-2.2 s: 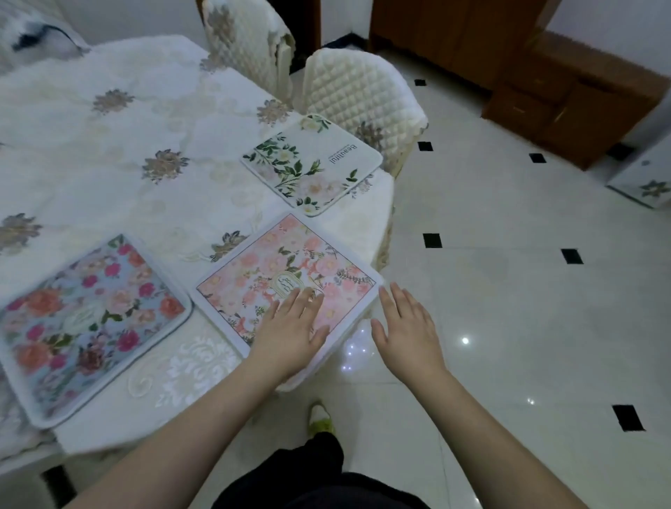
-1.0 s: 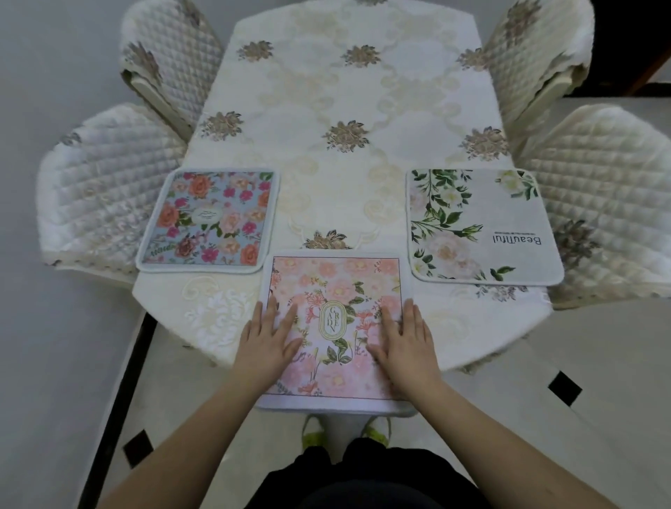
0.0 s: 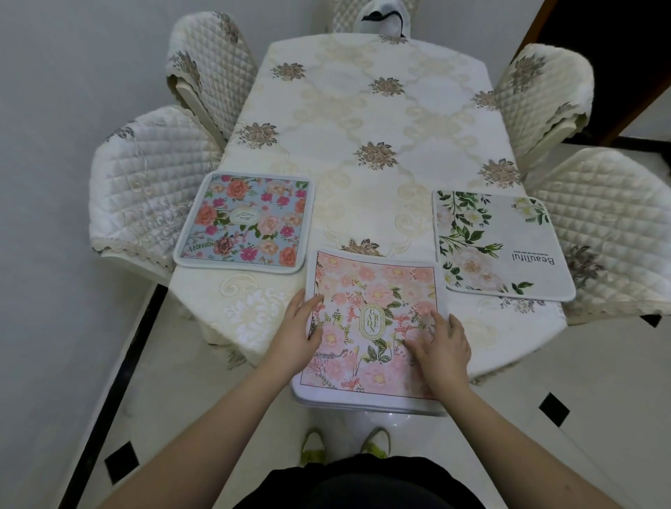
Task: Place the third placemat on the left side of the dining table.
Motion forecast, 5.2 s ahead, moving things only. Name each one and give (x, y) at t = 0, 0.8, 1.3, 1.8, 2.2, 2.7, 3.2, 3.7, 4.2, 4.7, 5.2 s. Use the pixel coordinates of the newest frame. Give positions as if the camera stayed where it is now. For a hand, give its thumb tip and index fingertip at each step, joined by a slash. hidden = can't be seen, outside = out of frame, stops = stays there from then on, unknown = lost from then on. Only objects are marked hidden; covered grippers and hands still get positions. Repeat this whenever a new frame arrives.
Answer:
pink floral placemat with white border: (372, 321) (454, 324) outside outside outside outside outside outside outside outside outside
left hand: (320, 326)/(321, 295) (392, 300)/(400, 273) (607, 366)/(638, 334) outside outside outside outside outside outside outside outside
right hand: (408, 339)/(432, 314) (535, 373)/(553, 339) outside outside outside outside outside outside outside outside outside

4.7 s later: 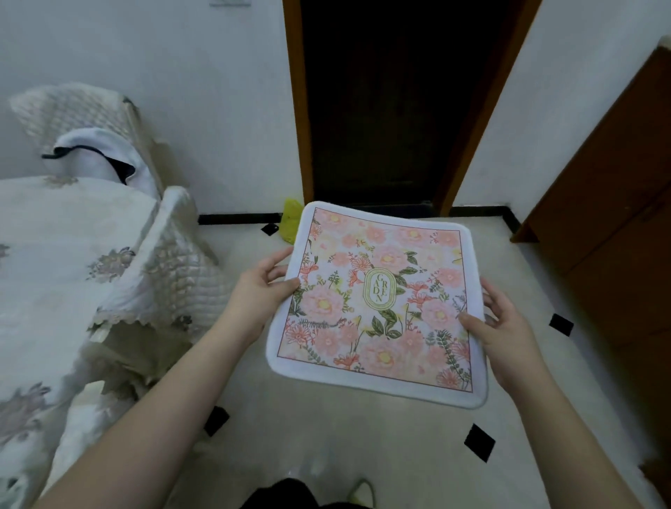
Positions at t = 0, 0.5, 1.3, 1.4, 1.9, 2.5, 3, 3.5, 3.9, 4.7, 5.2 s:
pink floral placemat with white border: (380, 290) (304, 231) (218, 173) (214, 166) (217, 132) (174, 132) (133, 129) (100, 137) (77, 162) (42, 230) (31, 279)
left hand: (299, 282)/(296, 248) (234, 240)/(226, 216) (156, 188)/(144, 171) (154, 181)/(142, 164) (170, 140)/(157, 126) (134, 147)/(118, 137) (98, 150)/(79, 140) (79, 156)/(57, 152) (75, 180)/(50, 181) (85, 247)/(65, 259) (89, 280)/(85, 299)
right hand: (461, 313)/(475, 275) (369, 230)/(372, 201) (271, 160)/(268, 137) (264, 153)/(262, 131) (260, 123)/(257, 105) (209, 114)/(201, 99) (167, 110)/(151, 93) (121, 115)/(103, 106) (84, 139)/(55, 132) (8, 199)/outside outside

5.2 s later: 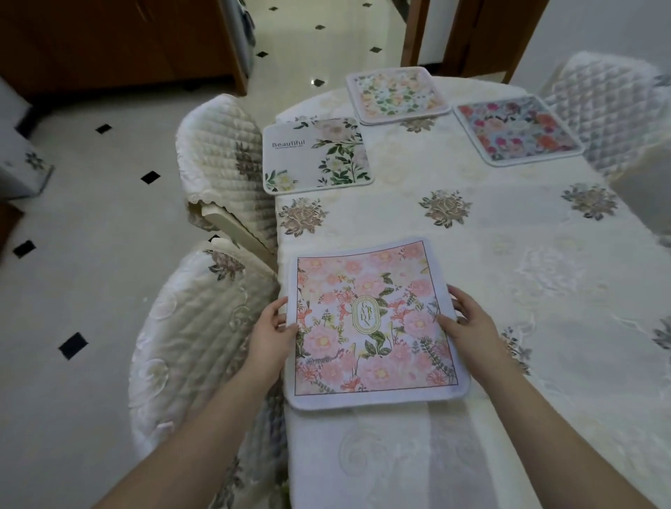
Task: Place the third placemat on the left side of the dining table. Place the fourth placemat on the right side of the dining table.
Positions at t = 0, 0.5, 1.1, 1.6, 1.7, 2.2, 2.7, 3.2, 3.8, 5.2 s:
left hand: (297, 325)/(286, 300) (301, 327)/(289, 302) (341, 285)/(342, 267) (339, 287)/(330, 260) (332, 285)/(319, 259) (357, 315)/(350, 294) (328, 337)/(317, 304) (348, 348)/(340, 321) (330, 381)/(310, 336) outside
right hand: (437, 313)/(441, 285) (435, 315)/(436, 290) (380, 275)/(377, 257) (388, 277)/(400, 253) (402, 276)/(414, 255) (377, 302)/(378, 282) (407, 316)/(413, 291) (378, 337)/(377, 311) (409, 358)/(423, 326) outside

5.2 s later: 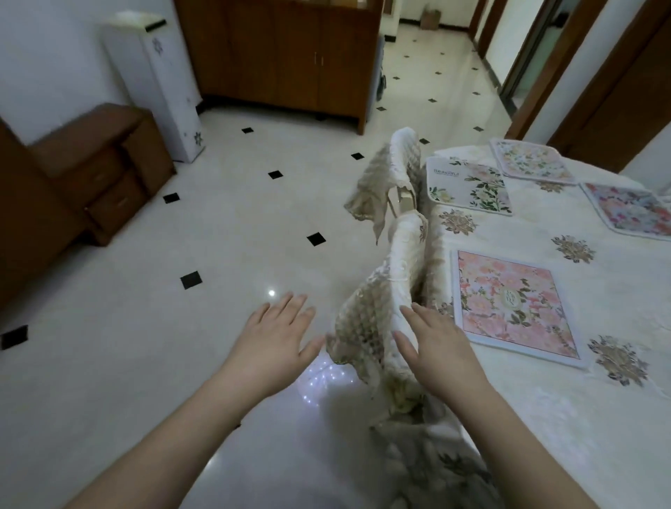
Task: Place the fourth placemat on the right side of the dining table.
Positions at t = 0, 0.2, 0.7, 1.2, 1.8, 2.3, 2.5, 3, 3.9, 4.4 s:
left hand: (322, 335)/(318, 298) (260, 332)/(261, 296) (257, 260)/(252, 237) (245, 224)/(236, 209) (186, 160)/(184, 149) (260, 117)/(258, 111) (279, 98)/(277, 90) (283, 89)/(281, 83) (356, 64)/(358, 65) (392, 60)/(395, 62)
right hand: (395, 328)/(402, 300) (339, 327)/(348, 307) (323, 284)/(330, 272) (285, 212)/(292, 203) (224, 155)/(237, 150) (284, 120)/(293, 117) (299, 108)/(306, 105) (302, 88)/(308, 86) (367, 71)/(378, 71) (400, 66)/(410, 70)

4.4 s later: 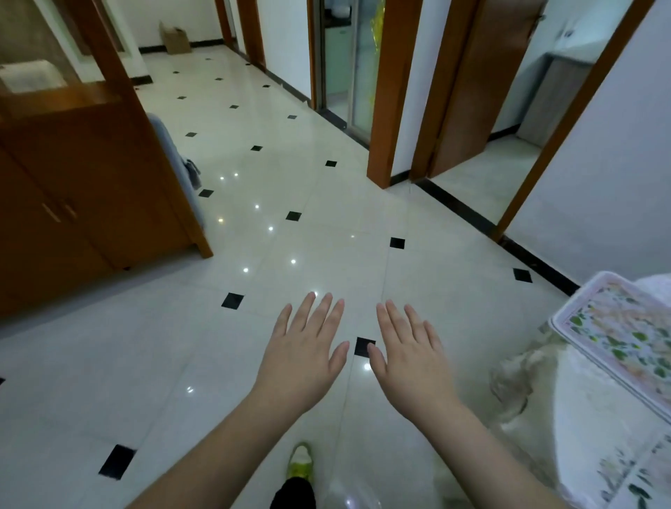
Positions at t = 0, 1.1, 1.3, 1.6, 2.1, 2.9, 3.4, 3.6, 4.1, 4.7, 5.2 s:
peach flower and green leaf placemat with lettered border: (632, 337) (632, 337) (632, 337) (632, 337) (632, 337) (632, 337) (632, 337) (632, 337) (660, 321) (662, 294) outside
left hand: (342, 343)/(331, 314) (467, 188)/(475, 177) (488, 187)/(490, 180) (527, 182)/(529, 182) (574, 187)/(584, 192) (664, 276)/outside (659, 306)/outside (648, 307)/outside (661, 305)/outside outside outside
right hand: (373, 347)/(385, 319) (482, 213)/(497, 207) (505, 207)/(519, 204) (538, 204)/(552, 206) (584, 203)/(601, 213) outside (653, 325)/(666, 358) (638, 339)/(660, 370) (628, 337)/(634, 375) (628, 335)/(647, 365) outside

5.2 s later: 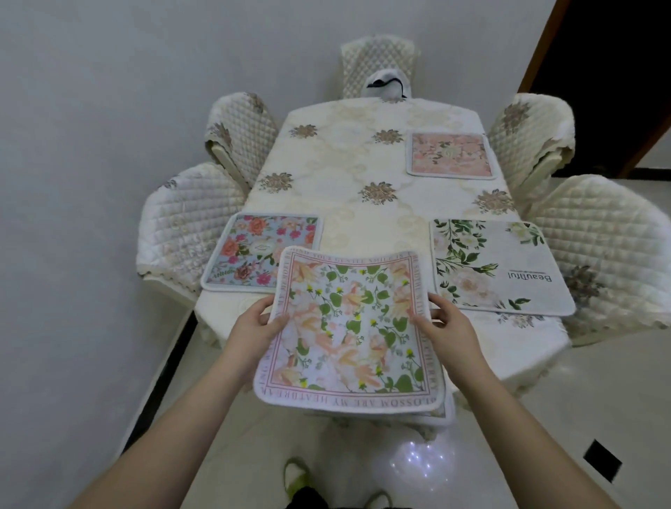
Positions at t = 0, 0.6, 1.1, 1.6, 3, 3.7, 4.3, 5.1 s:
peach flower and green leaf placemat with lettered border: (349, 324) (201, 348) (22, 368) (40, 288) (89, 181) (164, 156) (221, 146) (250, 146)
left hand: (289, 315)/(287, 298) (106, 353)/(107, 338) outside outside (26, 171)/(33, 165) (119, 135)/(126, 131) (200, 115)/(207, 111) (244, 109)/(248, 106)
right hand: (412, 311)/(421, 291) (265, 321)/(271, 297) (94, 335)/(95, 306) (108, 259)/(106, 238) (115, 167)/(129, 152) (189, 153)/(202, 145) (230, 154)/(241, 148) (247, 157)/(264, 159)

